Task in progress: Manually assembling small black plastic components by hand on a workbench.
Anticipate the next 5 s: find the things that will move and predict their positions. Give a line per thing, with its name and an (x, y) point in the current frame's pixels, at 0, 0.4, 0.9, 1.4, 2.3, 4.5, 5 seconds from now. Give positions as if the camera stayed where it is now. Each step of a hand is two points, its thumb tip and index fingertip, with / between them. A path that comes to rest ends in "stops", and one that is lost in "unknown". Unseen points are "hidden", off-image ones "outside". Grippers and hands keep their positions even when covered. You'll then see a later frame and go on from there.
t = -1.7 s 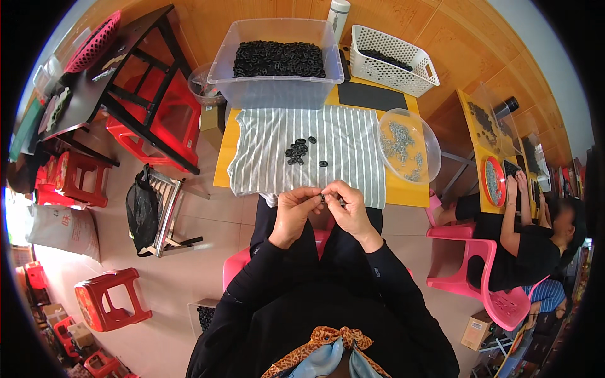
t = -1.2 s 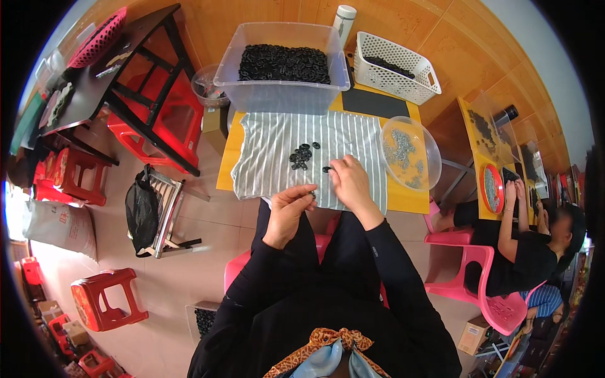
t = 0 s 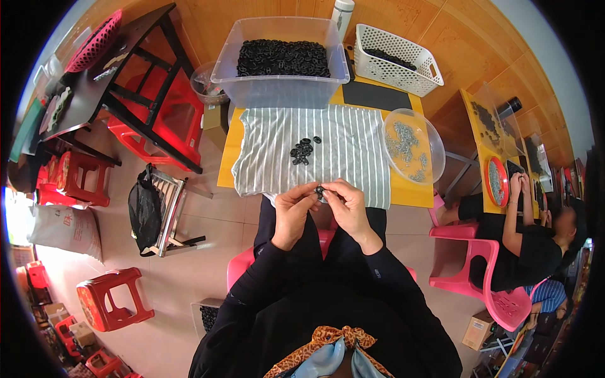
small black plastic base piece: hidden hidden hidden hidden hidden (306, 160) (309, 177)
right hand: (326, 194)/(323, 186) (324, 198)/(323, 184) (328, 199)/(326, 187) (329, 200)/(328, 188) (332, 198)/(329, 189) (308, 164)/(308, 156) (313, 180)/(313, 180)

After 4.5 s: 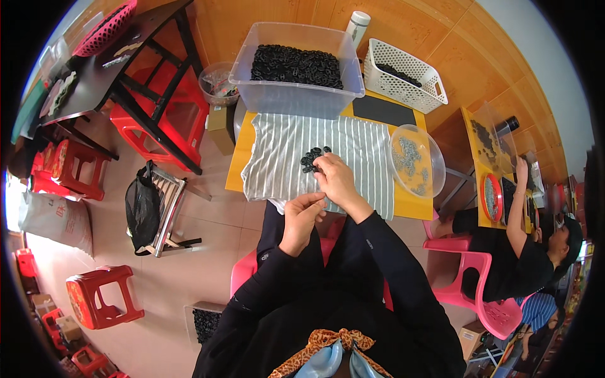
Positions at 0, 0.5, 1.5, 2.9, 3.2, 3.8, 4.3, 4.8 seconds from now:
small black plastic base piece: (316, 169) (319, 186) (325, 202) hidden hidden (333, 187) (329, 202) (331, 205)
left hand: (322, 202)/(325, 195) (316, 198)/(317, 191) (320, 200)/(324, 200) (330, 193)/(332, 185) (338, 190)/(340, 187) (331, 184)/(332, 180) (326, 203)/(328, 193) (327, 207)/(330, 195)
right hand: (318, 173)/(318, 165) (323, 189)/(322, 189) (358, 161)/(355, 160) (343, 183)/(342, 176) (345, 186)/(346, 179) (352, 190)/(350, 186) (340, 198)/(338, 198) (342, 201)/(339, 201)

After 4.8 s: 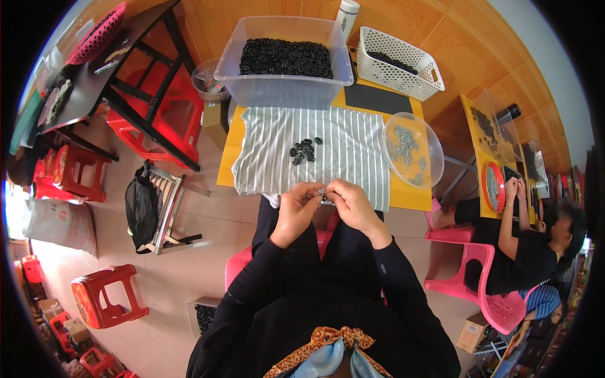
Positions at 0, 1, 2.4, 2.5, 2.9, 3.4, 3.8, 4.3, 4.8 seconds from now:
small black plastic base piece: (322, 197) (324, 198) (313, 193) (316, 195) (316, 198) (317, 198) (317, 198) (318, 198) (308, 188)
black oval plastic piece: hidden hidden (310, 170) (308, 174) (310, 174) (314, 175) (318, 176) stops
left hand: (319, 199)/(322, 186) (321, 199)/(324, 191) (309, 192)/(312, 183) (313, 196)/(318, 185) (313, 196)/(309, 173) (318, 201)/(314, 175) (320, 205)/(319, 181) (315, 200)/(318, 183) (303, 187)/(307, 181)
right hand: (334, 193)/(330, 193) (336, 187)/(330, 186) (319, 168)/(317, 162) (317, 171)/(314, 166) (318, 172)/(313, 169) (320, 170)/(317, 165) (324, 174)/(316, 169) (326, 171)/(318, 166) (322, 176)/(319, 173)

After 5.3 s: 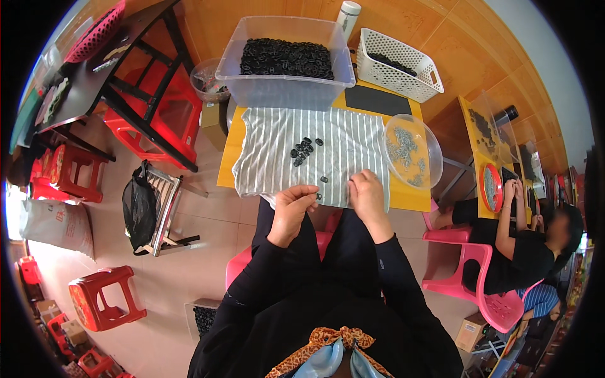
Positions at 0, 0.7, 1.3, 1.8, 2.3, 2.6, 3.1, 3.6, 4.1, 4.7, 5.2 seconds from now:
black oval plastic piece: (324, 180) (324, 180) (324, 180) (324, 180) (324, 180) (324, 180) (324, 180) (324, 180) (324, 180) (325, 179) (327, 199)
black oval plastic cap: (328, 179) (342, 183) (328, 192) (324, 195) (324, 195) (327, 196) (328, 197) (329, 195) hidden hidden hidden
left hand: (313, 195)/(317, 189) (321, 200)/(326, 192) (321, 200)/(326, 188) (317, 199)/(322, 189) (320, 199)/(323, 190) (323, 199)/(325, 191) (324, 201)/(326, 194) (324, 198)/(327, 188) (322, 197)/(323, 187) (316, 194)/(318, 188) (322, 197)/(328, 195)
right hand: (357, 179)/(357, 178) (345, 188)/(343, 184) (333, 192)/(329, 189) (327, 202)/(325, 190) (330, 201)/(328, 189) (333, 201)/(331, 191) (333, 202)/(333, 192) (333, 199)/(332, 190) (416, 74)/(413, 70) (327, 182)/(327, 179) (332, 200)/(330, 198)

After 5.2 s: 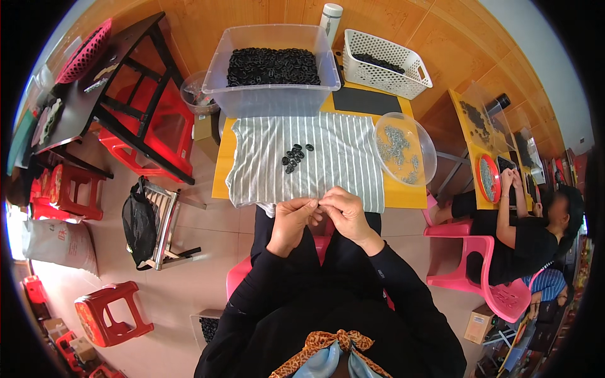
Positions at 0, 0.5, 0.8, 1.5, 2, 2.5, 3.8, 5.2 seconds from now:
black oval plastic piece: (319, 204) (311, 200) (310, 200) (312, 201) (313, 200) (313, 201) (299, 194) (312, 203)
black oval plastic cap: hidden hidden hidden hidden hidden hidden (298, 148) (316, 191)
left hand: (315, 203)/(320, 200) (311, 203)/(313, 195) (306, 200)/(308, 193) (309, 202)/(311, 197) (309, 201)/(311, 196) (310, 202)/(312, 197) (297, 194)/(299, 185) (308, 202)/(310, 188)
right hand: (324, 205)/(323, 203) (333, 177)/(331, 172) (330, 179)/(327, 177) (317, 196)/(315, 197) (318, 196)/(317, 197) (318, 196)/(317, 198) (307, 151)/(303, 149) (321, 189)/(319, 189)

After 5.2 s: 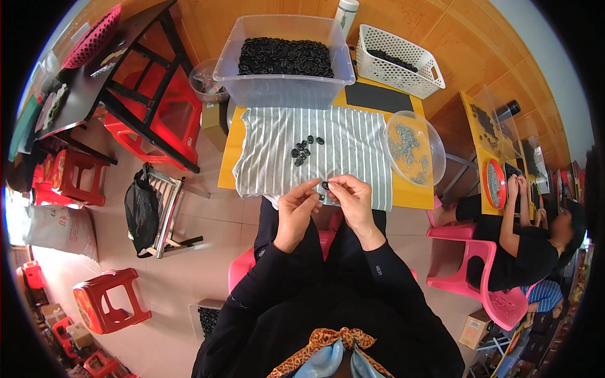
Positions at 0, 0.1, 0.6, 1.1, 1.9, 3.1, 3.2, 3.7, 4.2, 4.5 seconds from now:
black oval plastic piece: (321, 198) (322, 197) (320, 197) (317, 195) (324, 198) (327, 195) (328, 196) (326, 197) (341, 185) hidden
black oval plastic cap: (325, 185) (324, 186) (328, 182) (336, 178) (327, 190) (327, 193) (328, 194) (326, 196) (341, 184) hidden
right hand: (331, 184)/(328, 184) (330, 184)/(328, 184) (334, 182)/(332, 182) (343, 171)/(345, 170) (331, 188)/(329, 186) (328, 200)/(329, 187) (329, 201)/(330, 189) (330, 200)/(330, 192) (348, 184)/(346, 176) (401, 79)/(398, 75)

